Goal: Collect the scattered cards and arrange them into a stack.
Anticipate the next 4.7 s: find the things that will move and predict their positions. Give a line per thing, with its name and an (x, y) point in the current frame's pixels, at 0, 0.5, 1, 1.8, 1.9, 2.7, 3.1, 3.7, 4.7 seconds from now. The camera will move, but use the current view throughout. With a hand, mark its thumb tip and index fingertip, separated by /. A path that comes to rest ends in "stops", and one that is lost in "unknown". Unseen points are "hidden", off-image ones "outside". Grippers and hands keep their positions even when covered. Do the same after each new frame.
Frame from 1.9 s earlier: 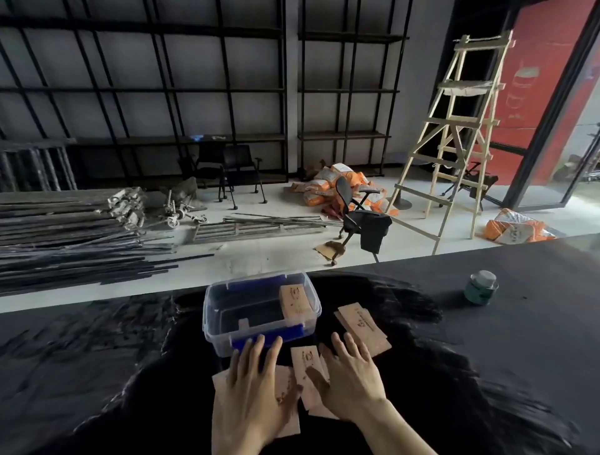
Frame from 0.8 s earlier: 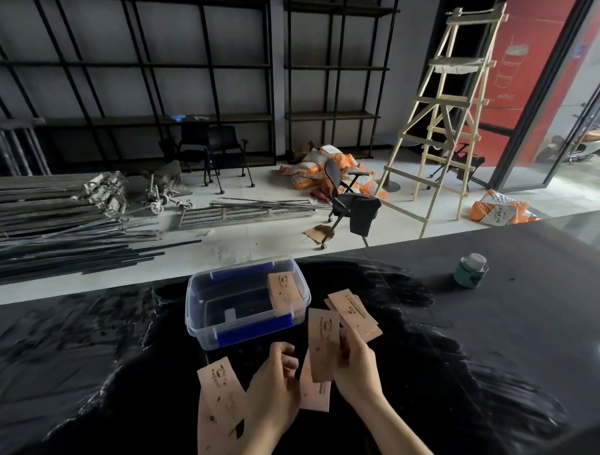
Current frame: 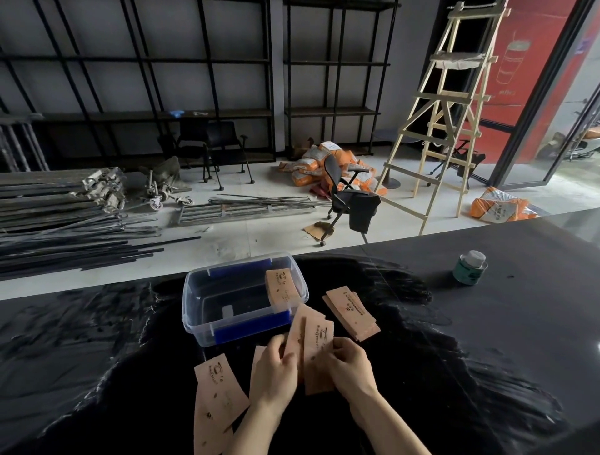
stack of tan printed cards: (318, 356) (306, 358) (299, 359) (274, 368) (274, 369) (261, 364) (266, 372) (269, 371) (354, 305)
tan printed card: (257, 368) (271, 377) (271, 352) hidden hidden hidden hidden hidden hidden
tan printed card: (221, 390) (221, 390) (221, 390) (206, 370) (200, 369) hidden hidden hidden hidden
tan printed card: (210, 432) (210, 432) (210, 432) (210, 432) (210, 432) (210, 432) (216, 396) hidden hidden
left hand: (293, 348)/(291, 335) (273, 376)/(260, 342) (282, 351)/(273, 340) (226, 386)/(204, 355) (218, 379)/(200, 359) (241, 370)/(241, 367) (218, 398)/(195, 369) (243, 354)/(237, 342) (345, 310)/(330, 301)
right hand: (321, 355)/(320, 352) (316, 352)/(312, 346) (304, 350)/(305, 349) (283, 357)/(277, 355) (283, 357)/(276, 358) (266, 363)/(261, 365) (274, 359)/(274, 353) (279, 355)/(275, 352) (365, 305)/(363, 294)

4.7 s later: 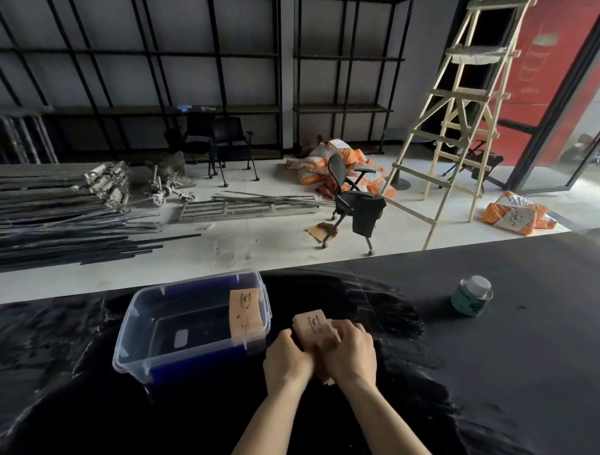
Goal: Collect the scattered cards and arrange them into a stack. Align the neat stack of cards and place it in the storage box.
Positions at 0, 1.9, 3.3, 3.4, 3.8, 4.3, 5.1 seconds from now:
stack of tan printed cards: (316, 338) (212, 418) (177, 440) (183, 440) (187, 432) (190, 428) (190, 427)
left hand: (306, 344)/(291, 331) (179, 412)/(195, 401) outside/(170, 404) (155, 418)/(159, 393) (143, 414)/(158, 396) (149, 412)/(164, 400) (150, 417)/(165, 405)
right hand: (328, 339)/(328, 324) (236, 406)/(208, 419) (215, 393)/(210, 411) (215, 392)/(210, 413) (224, 392)/(210, 396) (223, 385)/(208, 408) (223, 386)/(207, 409)

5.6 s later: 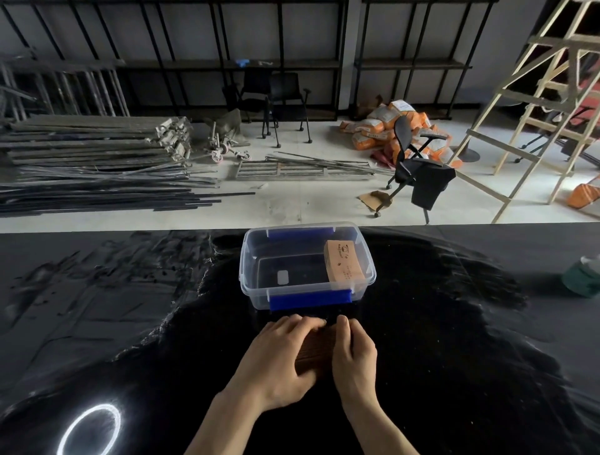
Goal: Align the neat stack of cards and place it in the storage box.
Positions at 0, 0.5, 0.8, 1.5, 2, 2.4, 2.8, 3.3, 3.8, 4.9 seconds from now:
stack of tan printed cards: (317, 347) (321, 328) (313, 296) (245, 292) (263, 282) (296, 285) (307, 300) (312, 305) (314, 307) (319, 306)
clear storage box with blue latches: (307, 265) (307, 265) (307, 265) (306, 264) (306, 298) (298, 305) stops
left hand: (324, 367)/(329, 315) (326, 345)/(316, 312) (311, 307)/(305, 293) (247, 286)/(242, 285) (261, 275)/(255, 277) (298, 276)/(287, 283) (312, 292)/(279, 288) (318, 295)/(295, 298) (313, 297)/(300, 298) (325, 301)/(305, 291)
right hand: (342, 318)/(330, 338) (345, 315)/(344, 302) (314, 321)/(314, 303) (286, 310)/(295, 268) (280, 380)/(292, 334) (384, 285)/(399, 260) (383, 317)/(399, 289) stops

